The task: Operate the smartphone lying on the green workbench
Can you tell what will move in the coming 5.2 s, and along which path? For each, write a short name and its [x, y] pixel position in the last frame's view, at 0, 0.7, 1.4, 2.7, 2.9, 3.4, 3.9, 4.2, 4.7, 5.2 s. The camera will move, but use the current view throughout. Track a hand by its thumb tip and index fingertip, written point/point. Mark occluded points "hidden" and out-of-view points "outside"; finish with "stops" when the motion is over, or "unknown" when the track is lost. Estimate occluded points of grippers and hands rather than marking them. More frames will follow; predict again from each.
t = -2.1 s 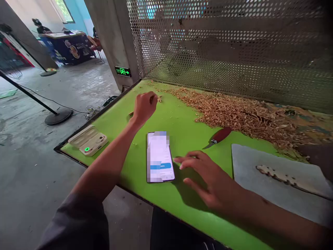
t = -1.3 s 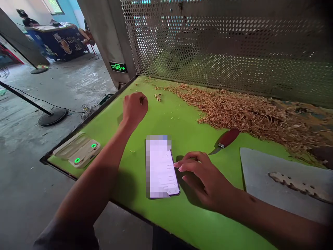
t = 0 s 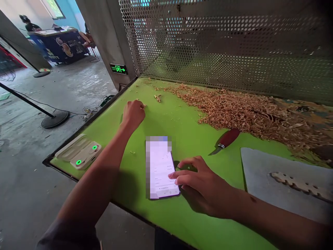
right hand: [183, 187]/[176, 186] [183, 186]/[177, 186] [182, 180]/[175, 172] [176, 181]/[169, 168] [177, 182]/[169, 170] [176, 177]/[169, 161] [176, 178]/[167, 165] [176, 179]/[168, 164] [177, 176]/[168, 162] [177, 174]/[169, 161]

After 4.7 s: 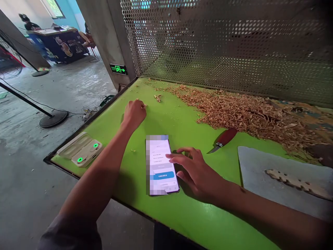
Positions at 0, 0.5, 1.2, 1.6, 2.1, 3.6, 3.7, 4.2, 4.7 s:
small pale wooden stick: hidden hidden [141, 106] [139, 108] [142, 108] [147, 110] stops
left hand: [141, 109]/[144, 109] [141, 110]/[143, 109] [141, 111]/[142, 109] [134, 111]/[138, 108] [136, 113]/[140, 110] [140, 113]/[144, 108] stops
right hand: [176, 173]/[168, 160] [177, 171]/[168, 159] [177, 170]/[169, 157] [176, 170]/[168, 157] [174, 174]/[164, 158] [174, 176]/[166, 159] [175, 179]/[167, 164] [173, 195]/[164, 179] [177, 187]/[168, 178]

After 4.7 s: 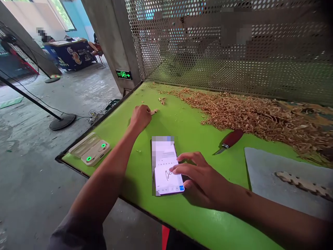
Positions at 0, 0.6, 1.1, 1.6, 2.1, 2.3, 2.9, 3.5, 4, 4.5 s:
right hand: [184, 186]/[173, 178] [177, 187]/[168, 164] [174, 173]/[168, 153] [173, 165]/[171, 147] [175, 171]/[169, 155] [175, 169]/[171, 157] [177, 191]/[168, 179] [182, 175]/[174, 170] [186, 172]/[181, 175] [187, 175]/[183, 180]

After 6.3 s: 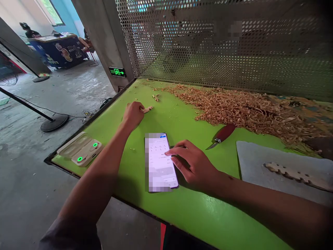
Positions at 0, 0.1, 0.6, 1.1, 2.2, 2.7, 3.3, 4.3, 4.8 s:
left hand: [146, 110]/[145, 110] [144, 110]/[144, 110] [142, 111]/[144, 110] [143, 111]/[145, 110] [160, 116]/[160, 119] [169, 127]/[168, 130] [159, 109]/[159, 113] [149, 108]/[150, 107] [149, 108]/[150, 108]
right hand: [174, 158]/[167, 155] [173, 160]/[168, 160] [177, 155]/[170, 155] [177, 156]/[171, 156] [177, 153]/[171, 153] [177, 153]/[170, 152] [178, 154]/[171, 155] [180, 147]/[175, 150] [178, 151]/[176, 158]

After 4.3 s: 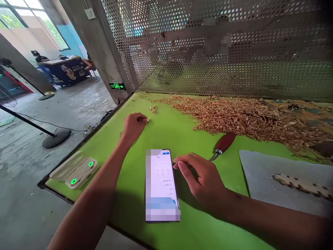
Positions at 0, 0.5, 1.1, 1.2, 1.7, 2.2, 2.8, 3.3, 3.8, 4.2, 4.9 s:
left hand: [146, 121]/[148, 120] [146, 121]/[148, 120] [146, 121]/[149, 121] [146, 121]/[149, 121] [158, 137]/[158, 137] [152, 156]/[160, 151] [155, 151]/[157, 151] [158, 143]/[154, 144] [152, 153]/[156, 149] [152, 154]/[156, 150] [155, 150]/[155, 149]
right hand: [179, 163]/[175, 166] [178, 168]/[176, 175] [172, 189]/[167, 191] [173, 186]/[167, 186] [174, 183]/[168, 180] [175, 180]/[169, 179] [177, 228]/[167, 223] [175, 179]/[169, 176] [178, 174]/[173, 175] [178, 174]/[172, 176] [178, 173]/[172, 173]

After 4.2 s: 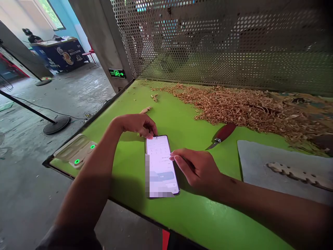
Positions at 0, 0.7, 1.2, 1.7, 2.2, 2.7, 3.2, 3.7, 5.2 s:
left hand: [152, 140]/[156, 137] [155, 136]/[155, 136] [157, 133]/[154, 134] [157, 133]/[154, 133] [158, 131]/[153, 132] [158, 118]/[154, 119] [153, 108]/[150, 109] [151, 107]/[149, 108] [150, 107]/[148, 108]
right hand: [176, 158]/[171, 160] [176, 157]/[171, 158] [174, 162]/[168, 162] [176, 157]/[171, 158] [174, 163]/[171, 167] [177, 159]/[171, 163] [176, 159]/[172, 162] [174, 163]/[171, 165] [176, 176]/[174, 180]

